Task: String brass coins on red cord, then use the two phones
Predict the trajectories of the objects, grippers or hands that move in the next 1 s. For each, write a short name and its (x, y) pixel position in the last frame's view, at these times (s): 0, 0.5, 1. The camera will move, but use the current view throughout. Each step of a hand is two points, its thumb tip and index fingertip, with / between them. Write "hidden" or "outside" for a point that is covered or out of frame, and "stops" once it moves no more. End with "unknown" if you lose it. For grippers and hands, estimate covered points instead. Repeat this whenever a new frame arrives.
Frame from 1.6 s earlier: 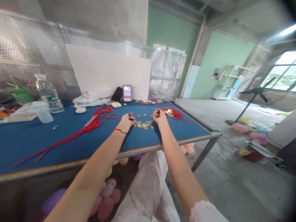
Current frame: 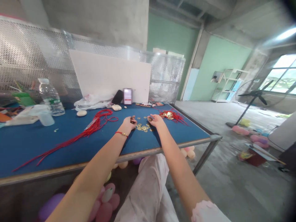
right hand: (150, 116)/(151, 114) (146, 114)/(143, 108) (142, 120)/(136, 111)

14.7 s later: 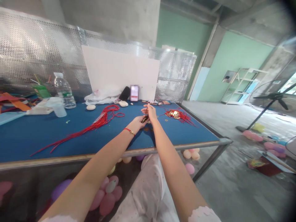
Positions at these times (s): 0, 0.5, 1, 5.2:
bunch of brass coins: (145, 118) (143, 118) (138, 117) (149, 121)
left hand: (145, 115)/(145, 112) (143, 115)/(143, 112) (138, 113)/(138, 110) (152, 121)/(152, 118)
right hand: (148, 104)/(144, 106) (147, 103)/(145, 104) (138, 115)/(140, 116) (152, 111)/(152, 110)

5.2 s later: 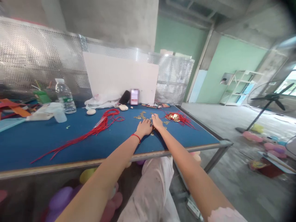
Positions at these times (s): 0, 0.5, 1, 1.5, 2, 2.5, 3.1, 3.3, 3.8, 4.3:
bunch of brass coins: (150, 124) (149, 126) (147, 129) (149, 131) (149, 132) (146, 131) (147, 130) stops
left hand: (153, 124)/(152, 122) (139, 122)/(135, 117) (145, 120)/(141, 116) (144, 113)/(143, 112) (144, 114)/(145, 114) (140, 115)/(139, 115) (149, 116)/(149, 118) (149, 115)/(150, 117) (145, 113)/(145, 114) unknown
right hand: (152, 115)/(152, 114) (166, 127)/(166, 121) (146, 124)/(146, 117) (147, 114)/(148, 112) (146, 115)/(146, 115) (155, 113)/(154, 115) (153, 115)/(150, 116) (151, 116)/(147, 117) (150, 112)/(147, 114) (156, 118)/(154, 119)

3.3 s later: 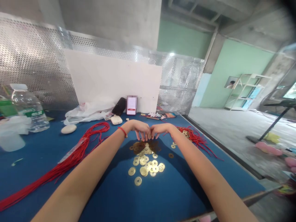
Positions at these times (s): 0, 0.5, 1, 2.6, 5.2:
bunch of brass coins: (148, 158) (146, 158) (146, 158) (144, 153) (151, 152)
left hand: (149, 136)/(150, 138) (143, 130)/(145, 131) unknown
right hand: (152, 135)/(148, 136) (151, 129)/(147, 130) (159, 140)/(156, 142) (141, 179)/(138, 151) unknown

